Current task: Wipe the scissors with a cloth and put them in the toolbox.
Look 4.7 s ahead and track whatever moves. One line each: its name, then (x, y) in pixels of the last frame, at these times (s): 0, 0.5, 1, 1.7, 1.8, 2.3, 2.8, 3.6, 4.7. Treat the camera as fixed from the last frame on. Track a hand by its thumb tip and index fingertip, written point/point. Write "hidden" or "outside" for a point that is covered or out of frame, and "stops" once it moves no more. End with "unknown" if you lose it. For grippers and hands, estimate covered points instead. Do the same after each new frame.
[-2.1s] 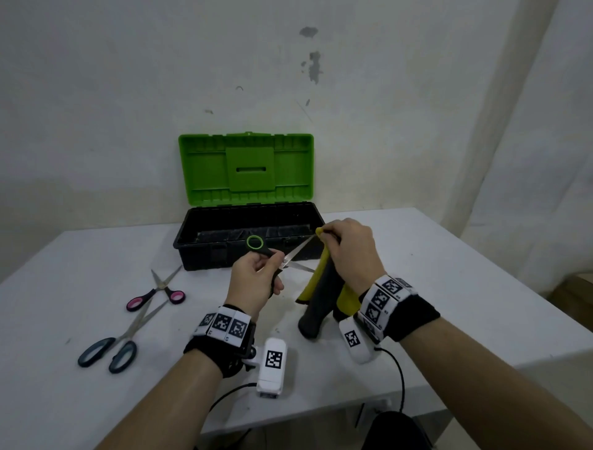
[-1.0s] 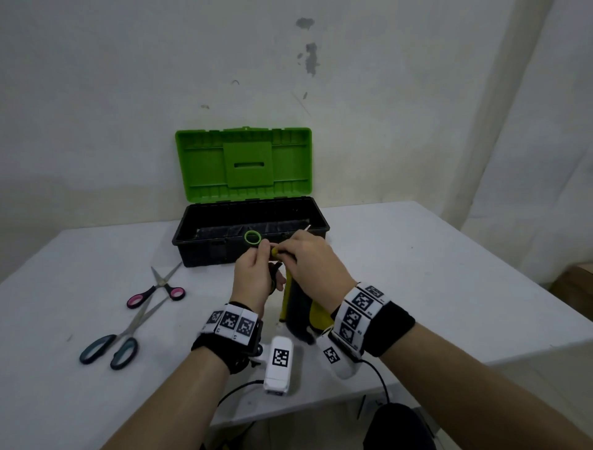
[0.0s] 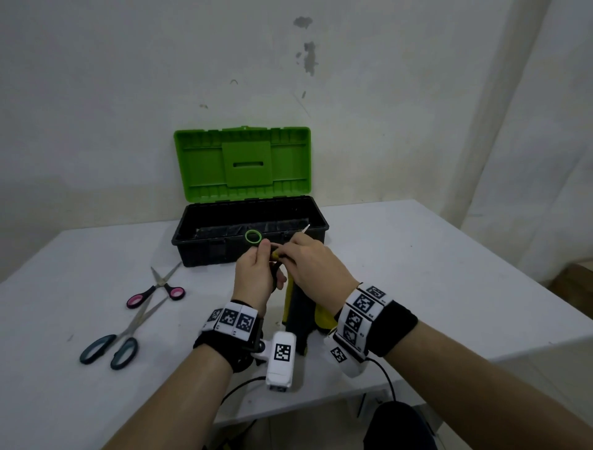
green and black handled scissors: (274, 255) (253, 236) (271, 237) (283, 220) (279, 219) (265, 198) (268, 209) hidden hidden
yellow and dark grey cloth: (301, 309) (324, 294) (322, 299) (318, 295) (318, 295) (318, 295) (318, 295) (318, 295) (306, 309)
blue-grey handled scissors: (126, 333) (126, 333) (126, 333) (126, 333) (126, 333) (126, 333) (126, 333) (126, 333) (113, 351)
left hand: (265, 242)/(282, 253) (234, 226)/(255, 234) (254, 227)/(274, 233) (266, 239)/(268, 239) (267, 239)/(269, 239) (262, 224)/(262, 225) (186, 206)/(181, 204) (176, 232)/(179, 239) (109, 339)/(103, 348)
right hand: (282, 258)/(278, 256) (321, 244)/(319, 245) (294, 252)/(300, 266) (289, 229)/(289, 233) (280, 225)/(281, 229) (260, 213)/(272, 223) (266, 218)/(279, 217) (269, 224)/(274, 228) (307, 278)/(318, 277)

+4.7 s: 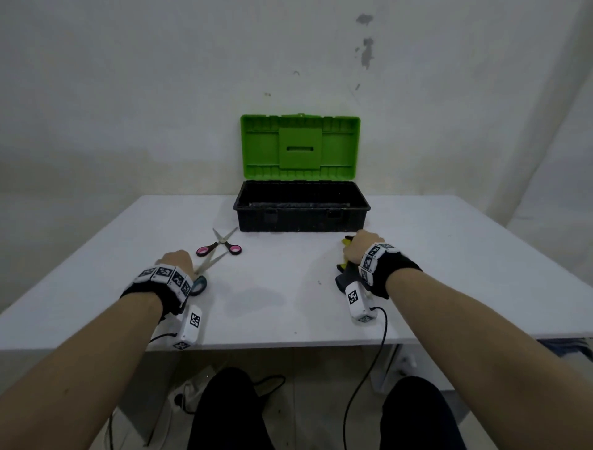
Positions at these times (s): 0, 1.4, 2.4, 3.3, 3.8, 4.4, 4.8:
yellow and dark grey cloth: (347, 269) (347, 251) (345, 248) (348, 247) (351, 243) stops
blue-grey handled scissors: (198, 274) (308, 231) (314, 224) (323, 221) stops
left hand: (185, 275)/(183, 279) (297, 240)/(297, 241) (315, 234)/(312, 242) (324, 230)/(318, 239) (325, 233)/(321, 242) (324, 231)/(319, 242) (321, 230)/(320, 237)
right hand: (348, 248)/(357, 249) (342, 233)/(334, 223) (331, 217)/(323, 203) (327, 216)/(322, 212) (339, 210)/(335, 208) stops

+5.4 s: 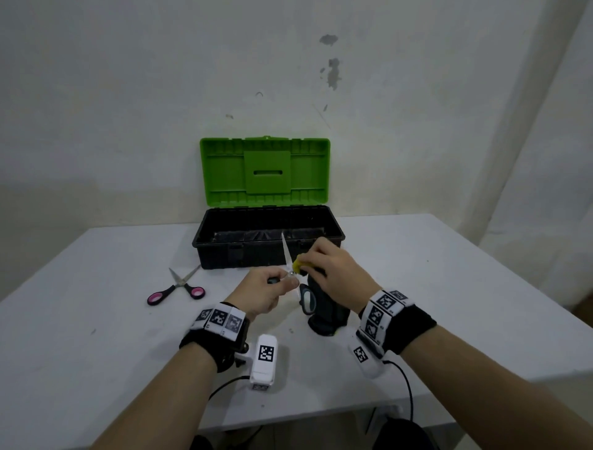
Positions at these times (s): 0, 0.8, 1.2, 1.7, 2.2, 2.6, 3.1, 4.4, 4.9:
yellow and dark grey cloth: (326, 302) (328, 300) (324, 296) (322, 292) (324, 286) (324, 291) (318, 297) (325, 290) (330, 291)
blue-grey handled scissors: (292, 275) (294, 273) (279, 265) (281, 266) (282, 266) (284, 267) (282, 264) (280, 258) (276, 268)
left hand: (296, 278)/(292, 288) (287, 277)/(288, 270) (276, 253)/(278, 254) (279, 257)/(280, 267) (279, 256)/(279, 269) (280, 259)/(277, 270) (276, 261)/(278, 267) (276, 249)/(278, 262) (274, 260)/(275, 260)
right hand: (303, 266)/(299, 260) (303, 264)/(300, 260) (298, 260)/(299, 250) (304, 246)/(300, 242) (312, 230)/(312, 230) (309, 240)/(308, 242) (295, 255)/(293, 254) (309, 239)/(304, 233) (317, 242)/(314, 237)

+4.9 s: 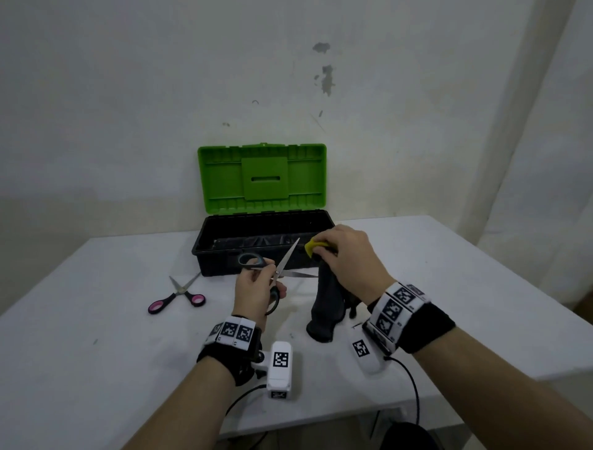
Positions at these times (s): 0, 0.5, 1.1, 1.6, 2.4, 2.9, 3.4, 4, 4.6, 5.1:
yellow and dark grey cloth: (329, 295) (310, 312) (307, 312) (309, 317) (322, 293) (327, 296) (326, 301) (320, 307) stops
blue-grey handled scissors: (275, 274) (272, 274) (271, 274) (275, 276) (275, 267) (276, 267) (286, 276) (291, 276) stops
left hand: (272, 265)/(274, 265) (256, 256)/(275, 263) (255, 253)/(272, 257) (261, 254)/(278, 261) (254, 245)/(273, 257) (271, 272)/(278, 270) (288, 275)/(281, 266) (292, 272)/(290, 280) (296, 272)/(295, 282) (301, 276)/(301, 280)
right hand: (315, 247)/(311, 242) (282, 272)/(277, 271) (281, 273)/(275, 273) (283, 280)/(279, 275) (320, 245)/(321, 242) (320, 256)/(325, 246) (318, 259)/(317, 250) (303, 269)/(304, 260) (323, 265)/(313, 269) (302, 278)/(302, 262)

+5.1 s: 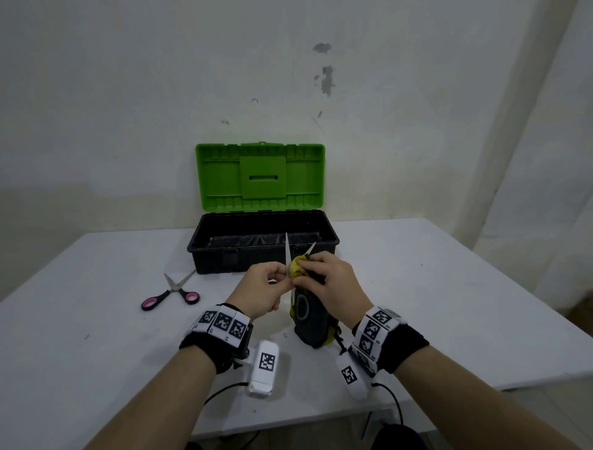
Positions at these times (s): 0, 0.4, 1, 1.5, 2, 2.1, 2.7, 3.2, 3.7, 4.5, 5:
yellow and dark grey cloth: (313, 308) (316, 308) (319, 313) (321, 312) (325, 300) (330, 293) (322, 309) (324, 311) (334, 300) (316, 305) (321, 305)
left hand: (295, 275)/(295, 280) (297, 279)/(293, 283) (297, 284)/(290, 287) (299, 289)/(293, 290) (297, 281)/(286, 286) (294, 281)/(285, 286) (299, 287)/(289, 289) (298, 283)/(291, 287) (296, 292)/(287, 292) (292, 268)/(292, 263) (284, 260)/(290, 269)
right hand: (296, 278)/(296, 261) (300, 272)/(300, 261) (299, 273)/(294, 271) (302, 270)/(298, 270) (321, 252)/(316, 250) (327, 245)/(323, 240) (299, 268)/(296, 268) (302, 273)/(297, 269) (327, 249)/(324, 248) (303, 261)/(300, 259) (301, 261)/(296, 258)

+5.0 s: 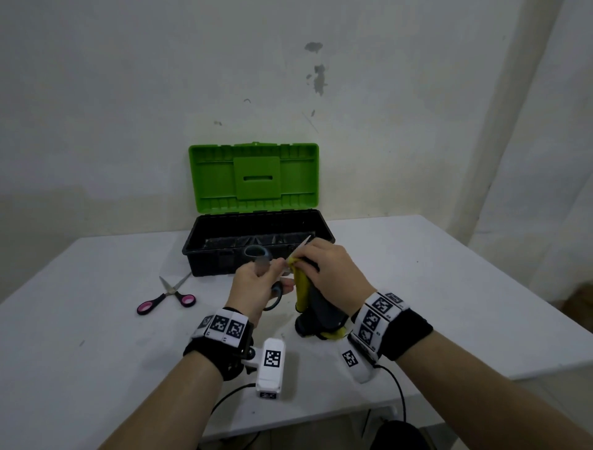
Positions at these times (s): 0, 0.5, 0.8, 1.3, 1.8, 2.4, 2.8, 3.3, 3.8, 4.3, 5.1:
yellow and dark grey cloth: (317, 304) (314, 307) (326, 297) (323, 297) (325, 305) (328, 297) (316, 309) (300, 327) (305, 320) (303, 337) (308, 325)
left hand: (280, 260)/(285, 269) (281, 257)/(286, 269) (275, 256)/(275, 271) (275, 260)/(276, 277) (276, 262)/(279, 275) (279, 265)/(283, 277) (262, 265)/(276, 274) (263, 255)/(280, 260) (255, 256)/(270, 265) (259, 255)/(276, 261) (253, 251)/(269, 264)
right hand: (297, 261)/(291, 258) (297, 262)/(293, 262) (315, 244)/(311, 245) (303, 248)/(298, 247) (299, 265)/(295, 264) (310, 249)/(306, 249) (285, 266)/(282, 267) (270, 273)/(267, 275) (280, 268)/(279, 268) (271, 293)/(271, 297) (292, 272)/(291, 272)

